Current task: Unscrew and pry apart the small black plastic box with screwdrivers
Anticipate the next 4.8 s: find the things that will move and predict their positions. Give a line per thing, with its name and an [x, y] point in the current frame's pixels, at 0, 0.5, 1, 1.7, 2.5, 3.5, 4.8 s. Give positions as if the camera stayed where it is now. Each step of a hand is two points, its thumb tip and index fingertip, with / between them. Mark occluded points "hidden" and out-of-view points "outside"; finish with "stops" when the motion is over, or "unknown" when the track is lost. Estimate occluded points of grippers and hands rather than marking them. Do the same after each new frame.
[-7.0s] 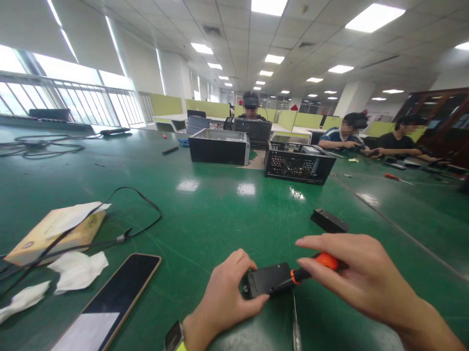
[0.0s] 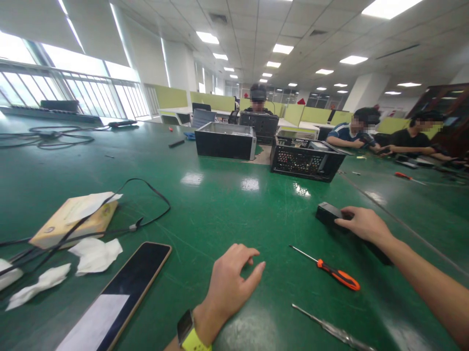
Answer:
small black plastic box: [333, 217] [286, 271] [286, 270] [283, 272] stops
orange and black screwdriver: [331, 272] [331, 272] [331, 272] [333, 259] [342, 253] [323, 232] [321, 236]
left hand: [260, 263]/[259, 259] [271, 290]/[268, 256] [268, 277]/[268, 255] [270, 282]/[268, 263] [270, 280]/[270, 262] [275, 282]/[272, 263] [279, 283]/[274, 263]
right hand: [335, 219]/[338, 215] [293, 290]/[283, 261] [295, 282]/[290, 259] [329, 265]/[329, 268] [345, 251]/[348, 247] [329, 225]/[330, 225] [326, 233]/[324, 225]

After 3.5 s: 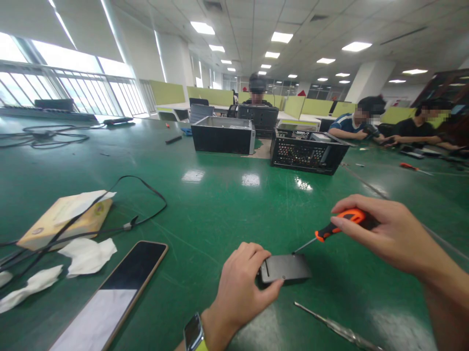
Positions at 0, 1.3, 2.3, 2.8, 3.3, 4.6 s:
orange and black screwdriver: [331, 228] [329, 234] [314, 250] [332, 225] [314, 287] [314, 287]
clear-handled screwdriver: [341, 331] [341, 331] [341, 331] [341, 331] [336, 329] [310, 319]
right hand: [334, 219]/[336, 220] [332, 229]/[329, 220] [325, 246]/[318, 234] [335, 227]/[341, 224] [345, 322]/[345, 311] [335, 330]/[332, 307]

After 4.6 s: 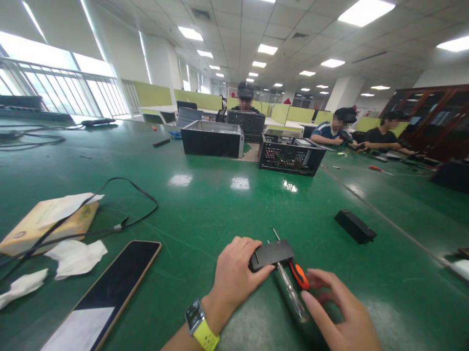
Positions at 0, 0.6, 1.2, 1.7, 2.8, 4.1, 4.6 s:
small black plastic box: [355, 226] [355, 226] [355, 226] [355, 226] [355, 226] [357, 221] [370, 217]
small black plastic box: [271, 255] [270, 254] [267, 254] [267, 255] [266, 254] [336, 225] [339, 224]
clear-handled screwdriver: [290, 292] [299, 289] [295, 291] hidden [292, 302] [300, 312] [300, 312]
left hand: [270, 267]/[263, 248] [268, 267]/[263, 248] [262, 266]/[262, 248] [257, 268]/[261, 248] [259, 269]/[260, 246] [247, 249]/[247, 240] [248, 247]/[249, 239]
right hand: [310, 298]/[308, 282] [293, 302]/[293, 288] [297, 303]/[288, 285] unknown

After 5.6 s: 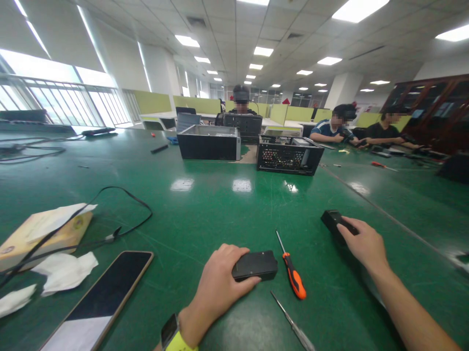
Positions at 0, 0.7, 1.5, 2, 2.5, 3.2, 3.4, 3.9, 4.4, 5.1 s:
small black plastic box: [255, 266] [251, 261] [253, 263] [252, 262] [251, 260] stops
small black plastic box: [340, 225] [354, 220] stops
orange and black screwdriver: [291, 270] [291, 270] [306, 245] [308, 245] [299, 229] [288, 224] [281, 235] [277, 235] [278, 236] [273, 238]
left hand: [255, 280]/[251, 256] [252, 272]/[247, 253] stops
right hand: [339, 224]/[340, 220] [345, 221]/[351, 214] [308, 246]/[306, 240] [311, 245]/[317, 240] [306, 232]/[308, 227] [289, 216]/[297, 224] [283, 220]/[290, 231] [280, 221]/[286, 231] [283, 226]/[288, 234] [283, 234]/[282, 234]

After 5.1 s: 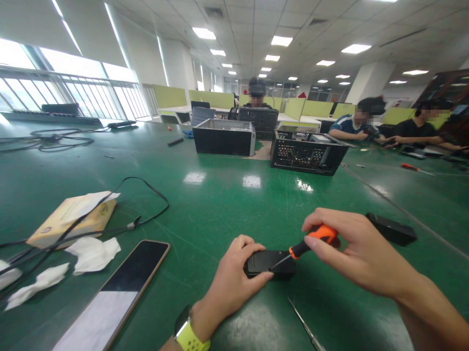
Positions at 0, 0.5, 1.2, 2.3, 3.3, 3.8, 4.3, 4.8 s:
orange and black screwdriver: [304, 246] [309, 247] [340, 244] stops
clear-handled screwdriver: [311, 335] [311, 335] [311, 335] [297, 319] [297, 313] [294, 313] [298, 313] [297, 309]
right hand: [310, 239]/[308, 240] [318, 245]/[308, 240] [333, 251]/[339, 252] [287, 284]/[287, 304] [289, 307]/[275, 311] [290, 335]/[276, 324] outside/[290, 299] outside/[287, 329]

